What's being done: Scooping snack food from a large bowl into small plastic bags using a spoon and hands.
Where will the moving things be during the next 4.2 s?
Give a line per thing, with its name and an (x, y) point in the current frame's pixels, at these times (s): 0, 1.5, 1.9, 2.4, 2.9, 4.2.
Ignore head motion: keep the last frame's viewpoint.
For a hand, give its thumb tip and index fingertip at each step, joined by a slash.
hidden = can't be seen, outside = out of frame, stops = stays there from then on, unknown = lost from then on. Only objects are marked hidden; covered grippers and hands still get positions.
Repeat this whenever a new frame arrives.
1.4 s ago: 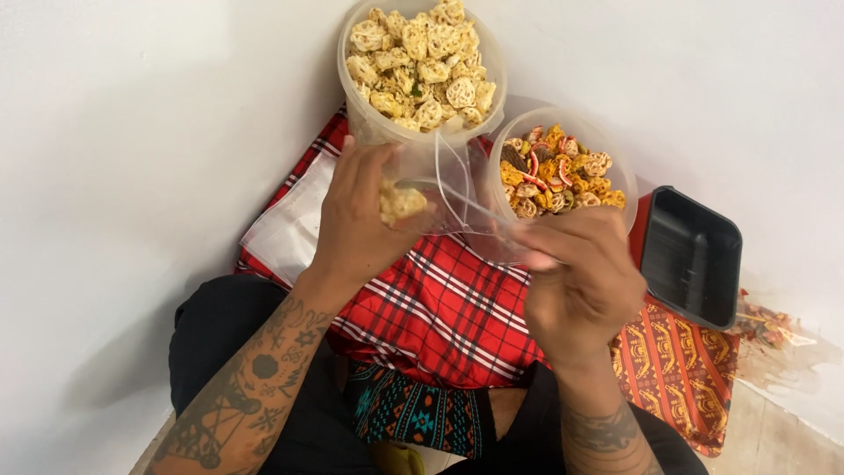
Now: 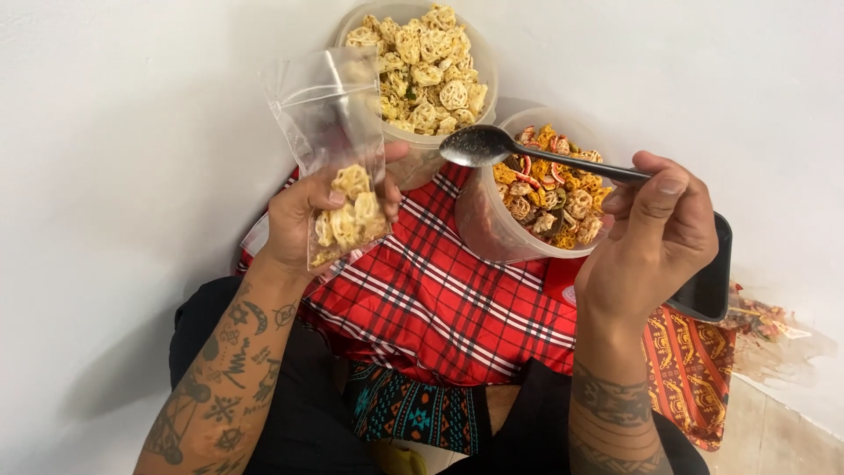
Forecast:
metal spoon: (547, 156) (494, 206) (449, 234) (490, 218) (448, 242) (485, 216)
small clear zip bag with snacks: (336, 161) (421, 239) (439, 233) (435, 208) (416, 222) (427, 237)
left hand: (335, 202)/(403, 150) (413, 230)/(437, 254) (433, 287)/(452, 195) (430, 228)/(410, 145) (433, 233)/(417, 153) (414, 224)/(454, 210)
right hand: (674, 174)/(641, 162) (559, 154)/(539, 165) (479, 195)/(482, 188) (538, 232)/(539, 232) (468, 272)/(475, 265) (533, 200)/(529, 206)

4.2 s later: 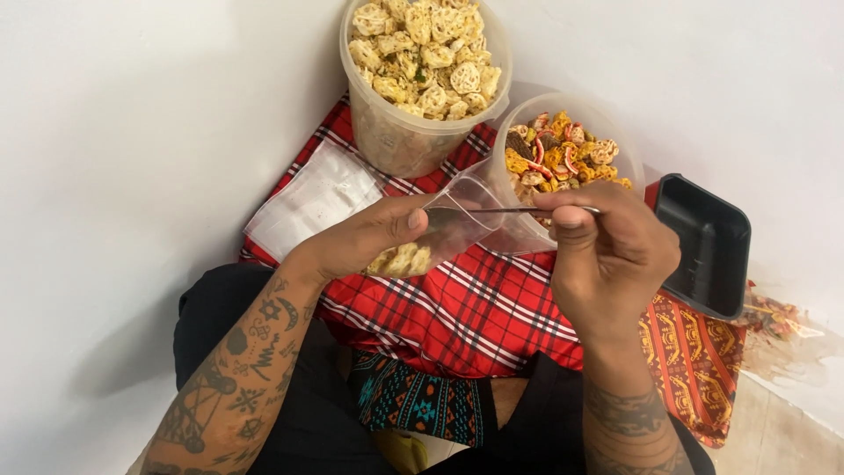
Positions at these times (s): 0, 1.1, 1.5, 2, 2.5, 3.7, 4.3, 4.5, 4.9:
metal spoon: (501, 211) (503, 216) (481, 219) (508, 215) (557, 95) (462, 84) (473, 97) (467, 93) (470, 100)
small clear zip bag with snacks: (438, 231) (437, 224) (435, 227) (437, 223) (366, 158) (337, 120) (338, 118) (342, 121) (333, 119)
left hand: (426, 218)/(466, 204) (430, 217)/(471, 201) (429, 223)/(461, 203) (434, 245)/(466, 194) (363, 195)/(354, 137) (378, 147)/(347, 113) (383, 148)/(335, 98) (388, 149)/(343, 104) (377, 145)/(331, 106)
right hand: (554, 196)/(547, 202) (568, 229)/(540, 216) (543, 209)/(518, 207) (581, 219)/(552, 203) (652, 108)/(633, 93) (478, 82)/(474, 67) (490, 95)/(486, 81) (488, 91)/(482, 77) (495, 93)/(489, 85)

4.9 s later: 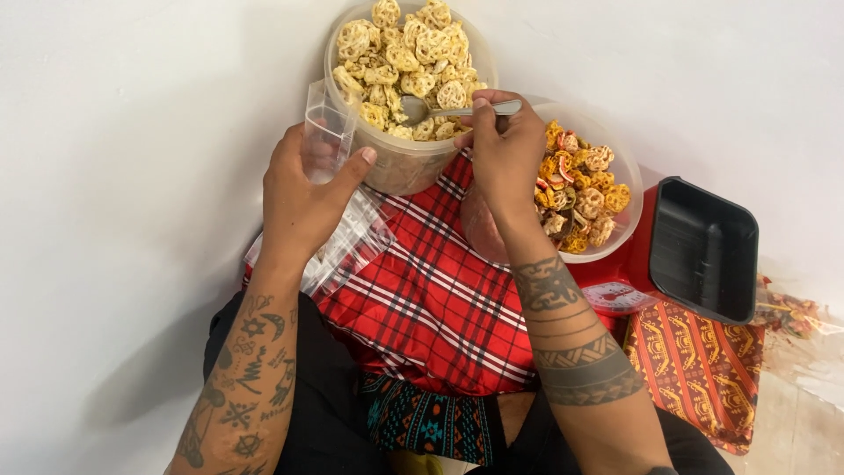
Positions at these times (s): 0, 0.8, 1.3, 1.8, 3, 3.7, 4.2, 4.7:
metal spoon: (458, 111) (450, 102) (459, 108) (477, 102) (545, 192) (537, 256) (516, 252) (506, 258)
small clear zip bag with snacks: (326, 137) (330, 141) (338, 148) (361, 159) (456, 230) (460, 284) (450, 283) (450, 282)
spoonful of pale yellow crackers: hidden hidden (412, 127) (425, 110) (482, 217) hidden hidden hidden
left hand: (368, 160)/(324, 125) (371, 164)/(331, 130) (377, 169)/(336, 136) (394, 187)/(354, 153) (478, 267)/(448, 195) (465, 251)/(503, 260) (454, 255)/(492, 259) (461, 253)/(489, 266)
right hand: (480, 103)/(475, 95) (470, 98)/(466, 89) (482, 98)/(472, 90) (511, 85)/(504, 83) (590, 163)/(571, 155) (554, 249)/(542, 249) (547, 240)/(531, 240) (535, 236)/(519, 238)

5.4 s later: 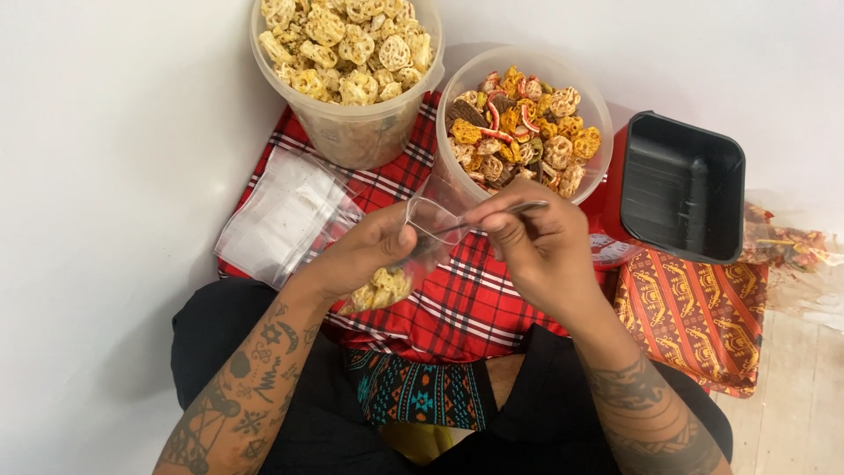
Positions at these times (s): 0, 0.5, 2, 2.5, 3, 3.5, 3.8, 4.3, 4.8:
metal spoon: (464, 226) (452, 232) (460, 226) (470, 215) (455, 219) (466, 212) (462, 212) (483, 199) (501, 200)
small clear zip bag with snacks: (405, 257) (417, 241) (425, 227) (416, 227) (415, 231) (408, 232) (411, 234) (427, 199) (428, 224)
left hand: (410, 234)/(445, 227) (443, 248)/(449, 214) (428, 230)/(440, 203) (411, 212)/(436, 196) (403, 200)/(437, 195) (395, 200)/(431, 193) (403, 202)/(434, 191) (442, 221)/(398, 144) (444, 261)/(443, 189)
right hand: (487, 210)/(469, 214) (472, 208)/(456, 203) (480, 210)/(469, 199) (494, 203)/(482, 200) (480, 208)/(468, 208) (502, 191)/(495, 180) (501, 189)/(491, 180) (524, 180)/(517, 170) (549, 170)/(535, 167)

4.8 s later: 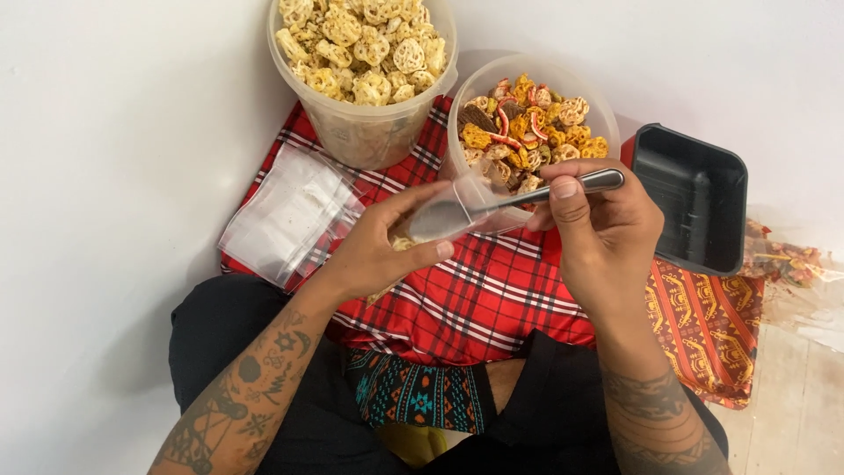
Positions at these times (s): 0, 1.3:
small clear zip bag with snacks: (435, 222) (414, 251)
left hand: (451, 259)/(451, 187) (406, 243)/(448, 230)

